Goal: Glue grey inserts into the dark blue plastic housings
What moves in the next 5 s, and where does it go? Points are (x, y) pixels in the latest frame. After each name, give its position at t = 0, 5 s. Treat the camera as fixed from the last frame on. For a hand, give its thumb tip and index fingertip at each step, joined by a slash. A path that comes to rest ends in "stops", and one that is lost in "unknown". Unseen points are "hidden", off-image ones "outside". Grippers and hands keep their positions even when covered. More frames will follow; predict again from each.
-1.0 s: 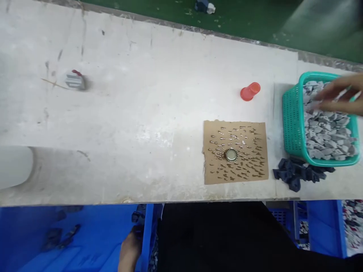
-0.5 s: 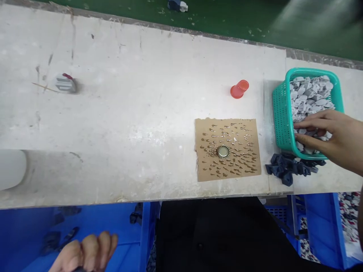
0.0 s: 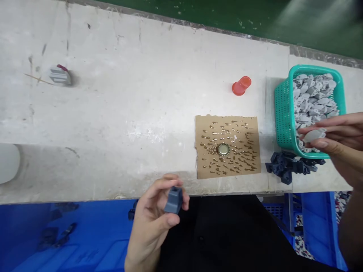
dark blue plastic housing: (174, 200) outside
small grey insert: (314, 136) outside
left hand: (181, 217)/(176, 186) (135, 206)/(135, 204)

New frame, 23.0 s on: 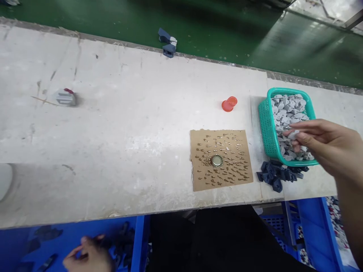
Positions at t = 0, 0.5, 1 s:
small grey insert: (293, 135) (273, 151) (238, 164)
right hand: (291, 137)/(287, 132) (271, 153)/(266, 148) (243, 166)/(240, 159)

